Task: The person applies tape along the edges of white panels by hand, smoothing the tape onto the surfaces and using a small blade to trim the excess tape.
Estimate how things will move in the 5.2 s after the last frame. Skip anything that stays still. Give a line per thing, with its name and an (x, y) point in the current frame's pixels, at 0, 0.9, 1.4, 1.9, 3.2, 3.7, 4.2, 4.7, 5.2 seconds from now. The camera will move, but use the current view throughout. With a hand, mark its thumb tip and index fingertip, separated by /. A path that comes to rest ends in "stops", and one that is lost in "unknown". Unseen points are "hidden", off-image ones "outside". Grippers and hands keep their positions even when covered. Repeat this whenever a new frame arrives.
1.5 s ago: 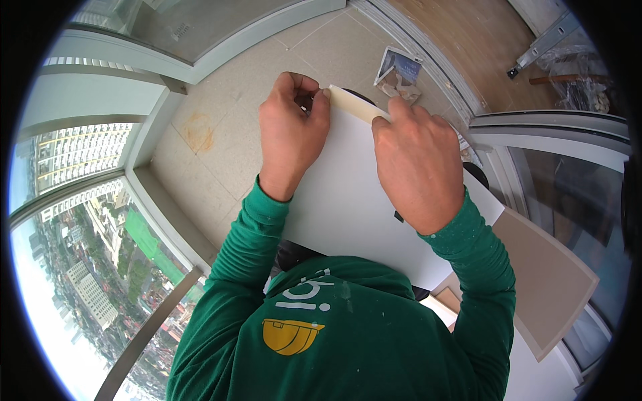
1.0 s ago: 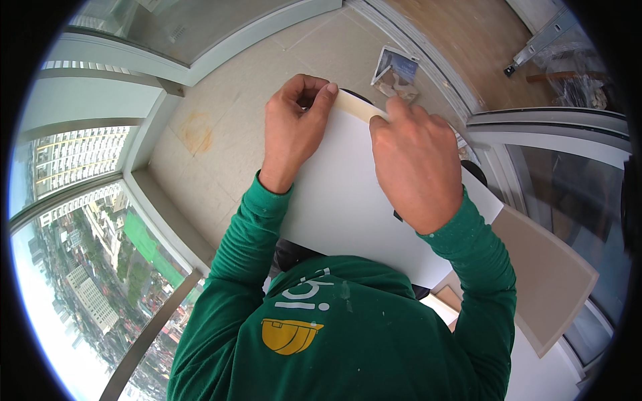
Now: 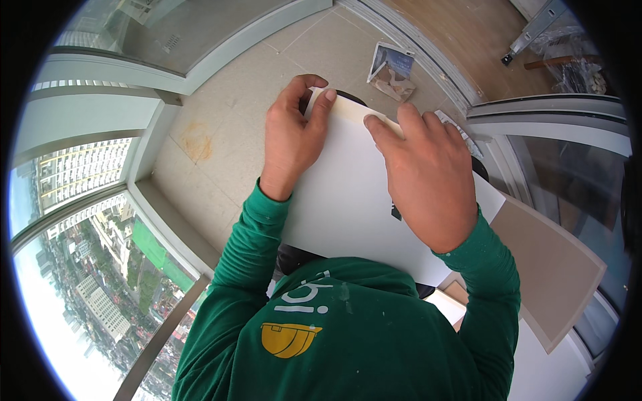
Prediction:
white panel: (361, 195) (388, 197) stops
left hand: (330, 94)/(322, 88) (322, 93)/(314, 88) (329, 121)/(337, 99) (333, 144)/(346, 120) (349, 151)/(359, 121) unknown
right hand: (394, 150)/(380, 124) (441, 177)/(436, 156) (441, 173)/(435, 155) (443, 178)/(444, 162) (442, 174)/(446, 172) (444, 176)/(447, 173) (446, 172)/(435, 152) (442, 173)/(445, 173) (442, 171)/(446, 173)

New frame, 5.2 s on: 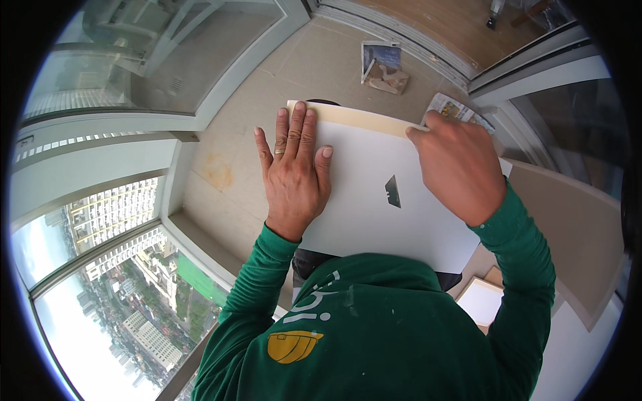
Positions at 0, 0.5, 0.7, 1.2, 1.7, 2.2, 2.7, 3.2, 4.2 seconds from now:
white panel: (379, 188) (387, 194) (393, 198) (395, 195) (410, 196) (415, 198) stops
roll of masking tape: hidden hidden hidden (465, 149) (545, 212) (539, 205) (534, 202) stops
left hand: (325, 146)/(310, 108) (370, 157)/(373, 119) (390, 159)/(391, 122) (389, 157)/(390, 119) (380, 161)/(384, 120) (383, 169)/(384, 125) (387, 181)/(390, 136) (397, 187)/(400, 142) (404, 189)/(410, 143)
right hand: (429, 151)/(434, 152) (423, 148)/(429, 148) (432, 144)/(423, 134) (465, 162)/(460, 131) (526, 210)/(525, 195) (528, 216)/(528, 198) (528, 213)/(525, 192) stops

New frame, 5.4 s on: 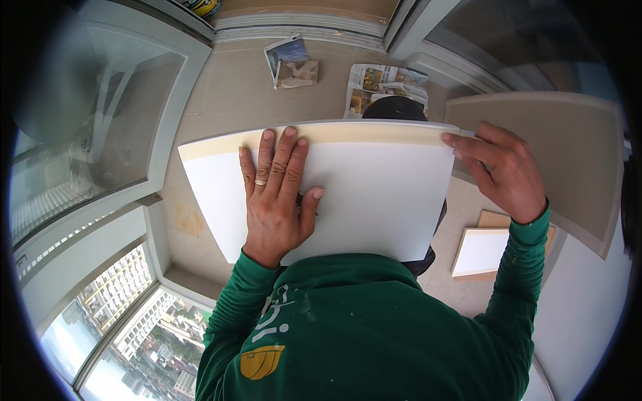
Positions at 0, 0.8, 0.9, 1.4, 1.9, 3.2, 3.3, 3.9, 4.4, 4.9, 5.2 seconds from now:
white panel: (329, 193) (331, 192) (332, 192) (342, 188) (343, 187) (332, 186) (332, 185) (321, 195) (332, 191) (344, 194) (343, 193)
left hand: (312, 183)/(301, 140) (339, 188)/(326, 139) (344, 188)/(331, 139) (353, 192)/(345, 143) (354, 191)/(344, 141) (387, 198)/(384, 145) (391, 199)/(388, 144) (254, 177)/(222, 143) (211, 183)/(191, 152) (401, 187)/(423, 146) (397, 186)/(415, 145)
right hand: (466, 156)/(452, 138) (467, 154)/(451, 137) (467, 154)/(452, 137) (467, 155)/(452, 139) (467, 155)/(452, 137) (463, 151)/(448, 135) (466, 152)/(450, 136) (465, 149)/(448, 132) (455, 148)/(444, 135) (458, 152)/(448, 140) (461, 153)/(453, 141)

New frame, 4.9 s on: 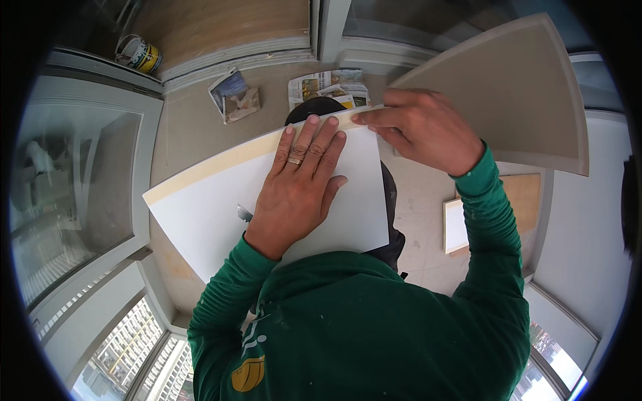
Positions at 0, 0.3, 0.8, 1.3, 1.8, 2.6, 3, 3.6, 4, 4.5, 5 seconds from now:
roll of masking tape: (384, 113) (386, 113) (391, 112) (392, 113) (392, 113) (391, 111) (393, 112) (392, 112) (400, 119) (399, 113) (398, 111)
right hand: (380, 128)/(367, 121) (385, 129)/(373, 120) (388, 130)/(376, 118) (385, 127)/(374, 117) (385, 127)/(373, 116) (386, 127)/(376, 117) (387, 128)/(378, 118) (385, 128)/(375, 118) (388, 127)/(375, 115) (395, 124)/(384, 100) (393, 122)/(388, 93)

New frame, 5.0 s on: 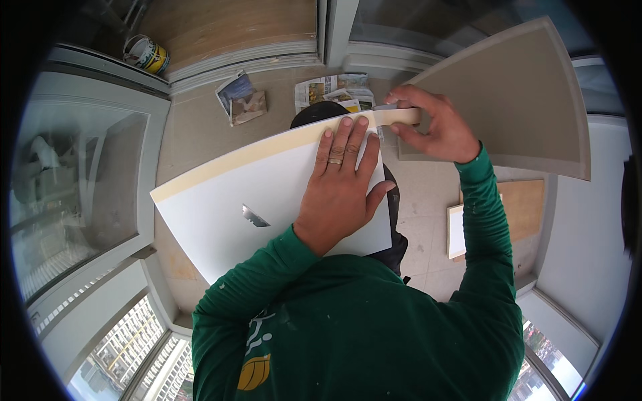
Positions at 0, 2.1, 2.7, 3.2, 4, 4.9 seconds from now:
small utility blade: (254, 217) (258, 218) (358, 123) (369, 119) (379, 127) (381, 127)
left hand: (388, 184)/(372, 138) (263, 220)/(245, 210) (355, 117)/(344, 102) (358, 112)/(356, 101) (354, 111)/(346, 103) (352, 111)/(346, 104)
right hand: (396, 126)/(391, 98) (395, 124)/(389, 104) (394, 122)/(388, 100) (394, 126)/(388, 105) (392, 131)/(383, 108) (388, 130)/(382, 109)

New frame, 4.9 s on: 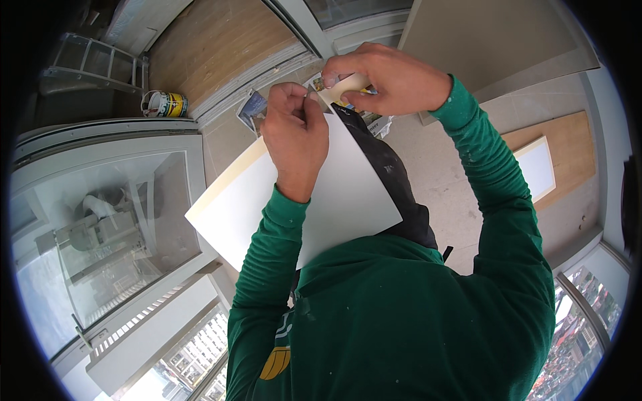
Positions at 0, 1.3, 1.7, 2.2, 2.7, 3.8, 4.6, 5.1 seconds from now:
roll of masking tape: (351, 83) (339, 84) (345, 74) (358, 83) (336, 86) (248, 114) (246, 181) (254, 191)
small utility blade: (320, 101) (314, 90) (314, 92) (277, 106) (220, 178) (256, 206) (247, 220) hidden
left hand: (312, 96)/(303, 93) (315, 96)/(302, 87) (310, 98)/(297, 88) (269, 103)/(248, 103) (212, 178)/(199, 186) (257, 209)/(248, 208) (228, 195)/(239, 193) (234, 201)/(235, 200)
right hand: (350, 99)/(331, 84) (347, 90)/(315, 79) (362, 95)/(335, 89) (351, 80)/(347, 76) (319, 86)/(323, 91) (270, 134)/(247, 90) (273, 201)/(233, 195) (274, 216)/(242, 191)

